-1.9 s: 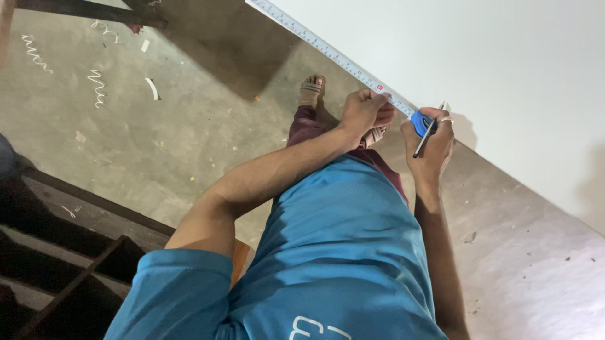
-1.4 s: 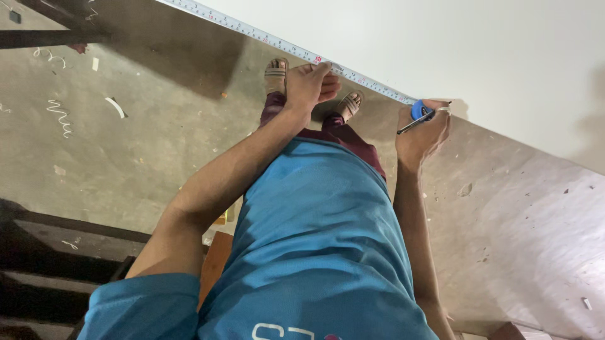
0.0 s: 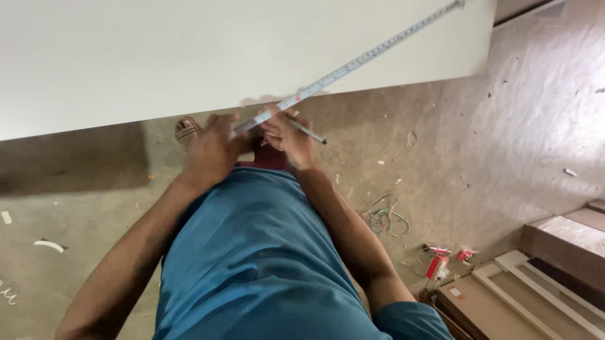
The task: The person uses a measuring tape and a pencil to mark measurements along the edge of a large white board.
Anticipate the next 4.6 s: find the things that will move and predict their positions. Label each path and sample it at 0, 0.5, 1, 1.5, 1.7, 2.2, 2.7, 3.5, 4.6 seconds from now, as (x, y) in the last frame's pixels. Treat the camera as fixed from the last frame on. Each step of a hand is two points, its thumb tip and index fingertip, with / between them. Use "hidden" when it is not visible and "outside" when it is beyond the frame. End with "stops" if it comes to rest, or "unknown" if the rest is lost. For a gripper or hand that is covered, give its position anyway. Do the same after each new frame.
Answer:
measuring tape with blue case: (345, 69) (303, 106) (312, 97) (317, 94) (317, 95) (232, 100) (163, 110) (258, 95) (192, 92)
black and silver pencil: (304, 129) (389, 115) (362, 115) (367, 115) (375, 114) (369, 104) (306, 102) (292, 92) (303, 83)
left hand: (240, 132)/(232, 116) (158, 130)/(151, 132) (158, 117)/(152, 120) (160, 113)/(158, 112) (162, 115)/(154, 107) (151, 109)/(151, 110) (146, 108)/(144, 111) (242, 97)/(234, 91) (99, 103)/(89, 97)
right hand: (282, 114)/(276, 113) (378, 94)/(384, 97) (356, 99)/(371, 97) (364, 100)/(375, 95) (369, 96)/(382, 93) (360, 88)/(368, 77) (289, 95)/(289, 83) (274, 86)/(269, 81) (292, 79)/(290, 73)

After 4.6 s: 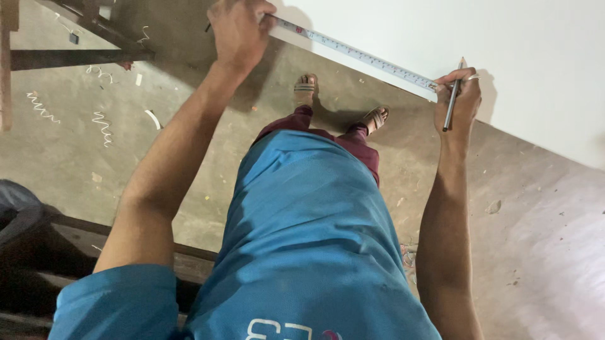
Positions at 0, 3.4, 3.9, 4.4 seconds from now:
measuring tape with blue case: (352, 52) (364, 49) (362, 35) (371, 38)
black and silver pencil: (454, 95) (467, 94) (429, 121) (405, 118)
right hand: (443, 87)/(448, 80) (452, 84)/(462, 72) (428, 111)/(426, 107) (418, 107)/(431, 98)

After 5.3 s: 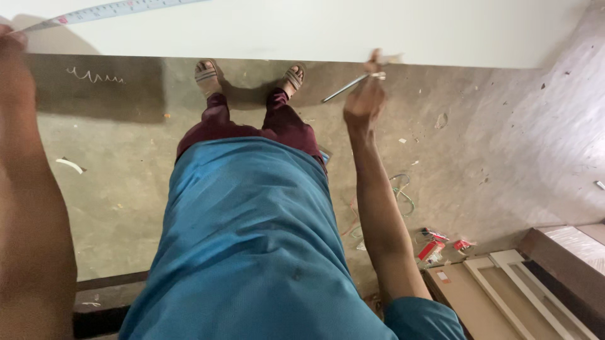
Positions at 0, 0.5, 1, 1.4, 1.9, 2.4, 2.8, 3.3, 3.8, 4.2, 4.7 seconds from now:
measuring tape with blue case: (104, 10) (76, 3) outside outside (268, 40) (255, 49) (245, 41) (237, 40) (233, 42) stops
black and silver pencil: (352, 85) (413, 77) (411, 82) (367, 84) (312, 97) (369, 72) (311, 53) (297, 53) (293, 56) stops
right hand: (374, 77)/(372, 69) (440, 67)/(438, 58) (435, 69)/(431, 65) (385, 74)/(381, 67) (317, 92)/(318, 77) (339, 62)/(332, 63) (282, 48)/(272, 45) (273, 49)/(260, 44) (271, 52)/(257, 44) stops

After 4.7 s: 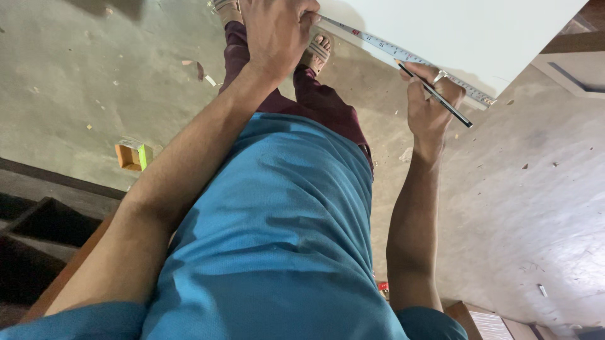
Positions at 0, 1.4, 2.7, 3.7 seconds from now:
measuring tape with blue case: (392, 50) (391, 46) (390, 48) (407, 54)
black and silver pencil: (434, 93) (434, 91) (430, 86) (493, 124)
right hand: (418, 82)/(409, 64) (417, 78)/(408, 61) (410, 71)/(402, 58) (498, 108)/(510, 100)

